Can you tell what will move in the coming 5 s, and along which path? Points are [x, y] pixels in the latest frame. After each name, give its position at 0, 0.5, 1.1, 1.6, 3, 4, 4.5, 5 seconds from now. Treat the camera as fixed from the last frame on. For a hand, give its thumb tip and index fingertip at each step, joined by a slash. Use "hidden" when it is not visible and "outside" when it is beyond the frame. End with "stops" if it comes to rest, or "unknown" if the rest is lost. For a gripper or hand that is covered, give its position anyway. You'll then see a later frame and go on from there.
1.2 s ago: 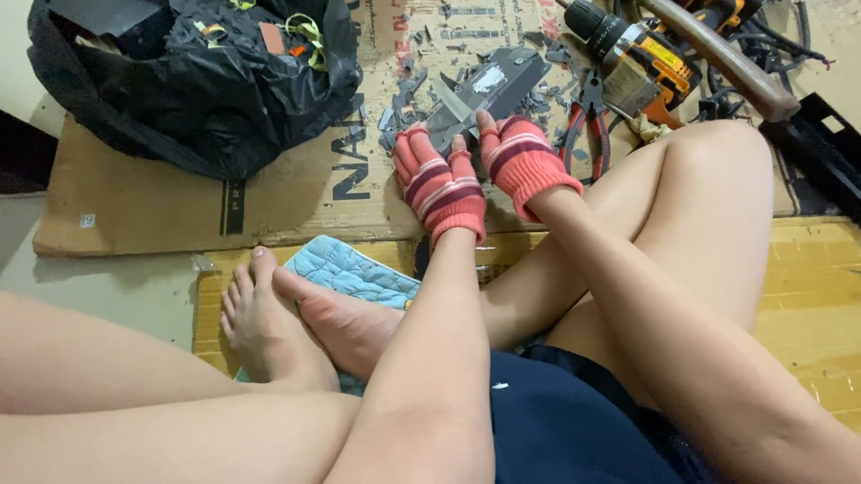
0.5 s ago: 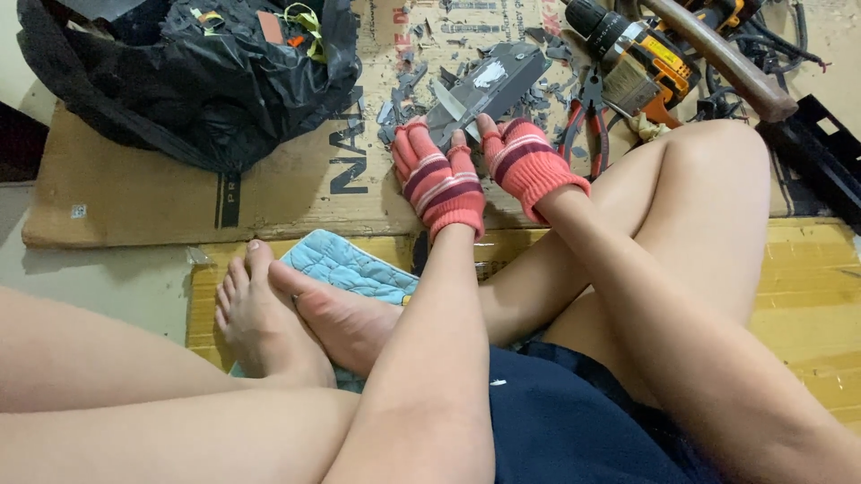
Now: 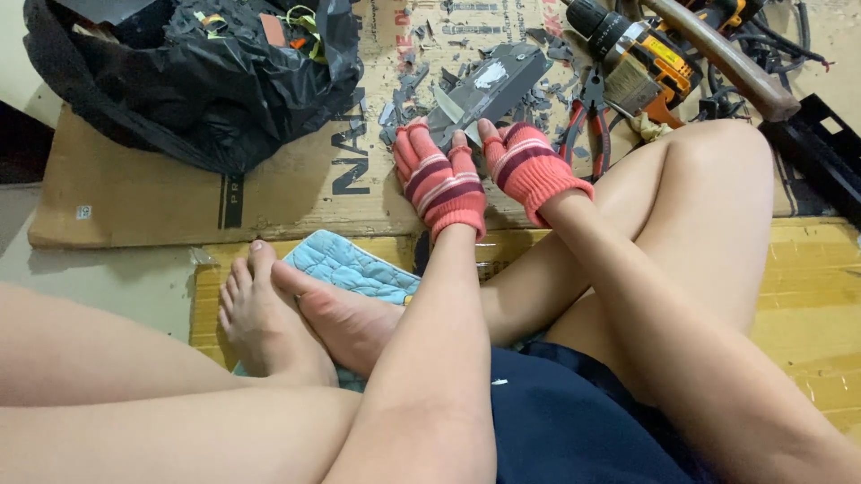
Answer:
gray rectangular power adapter: [487, 91] [492, 83] [482, 93] [477, 121] [477, 121] [477, 121] [509, 100] [501, 114]
knife with yellow handle: [474, 132] [459, 105] [531, 60] hidden hidden [548, 23] [588, 93] [569, 123]
left hand: [460, 136]/[423, 121] [459, 131]/[429, 118] [481, 94]/[466, 78] [569, 81]/[572, 61] [611, 65]/[612, 55] [596, 90]/[599, 60] [532, 104]/[510, 96] [500, 171]/[464, 129]
right hand: [484, 127]/[490, 159] [458, 107]/[477, 148] [488, 60]/[507, 63] outside outside/[625, 3] [535, 48]/[530, 57] [587, 83]/[580, 100] [564, 103]/[548, 113]

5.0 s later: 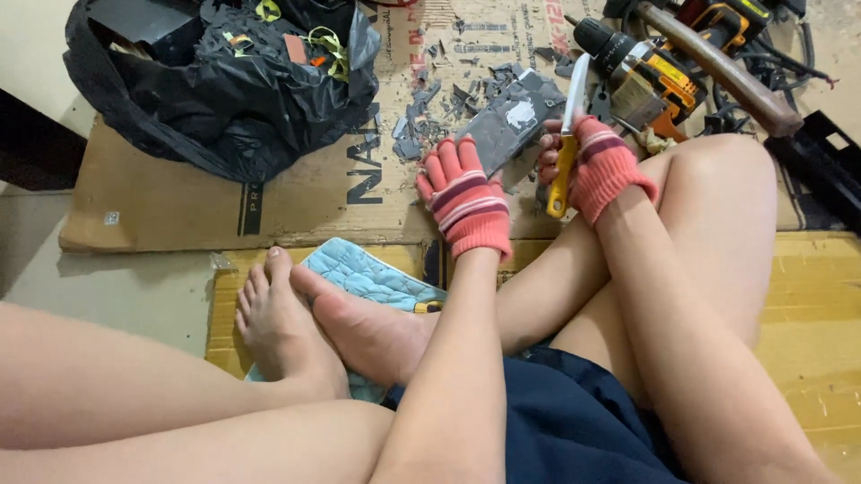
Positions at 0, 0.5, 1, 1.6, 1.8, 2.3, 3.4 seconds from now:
gray rectangular power adapter: [500, 126] [498, 127] [492, 87] [479, 91] stops
knife with yellow handle: [568, 134] [546, 137] [501, 95] [475, 100] [471, 105] [471, 116] [457, 94]
left hand: [501, 182]/[464, 142] [492, 162]/[456, 140] [440, 99]/[436, 113] [454, 151]/[414, 121] [450, 151]/[416, 124] [440, 152]/[417, 118] [445, 150]/[424, 119]
right hand: [563, 116]/[547, 125] [552, 127]/[537, 134] [509, 106]/[500, 99] [488, 108]/[488, 111] [489, 113]/[493, 122] [480, 120]/[487, 136] [453, 97]/[477, 119]

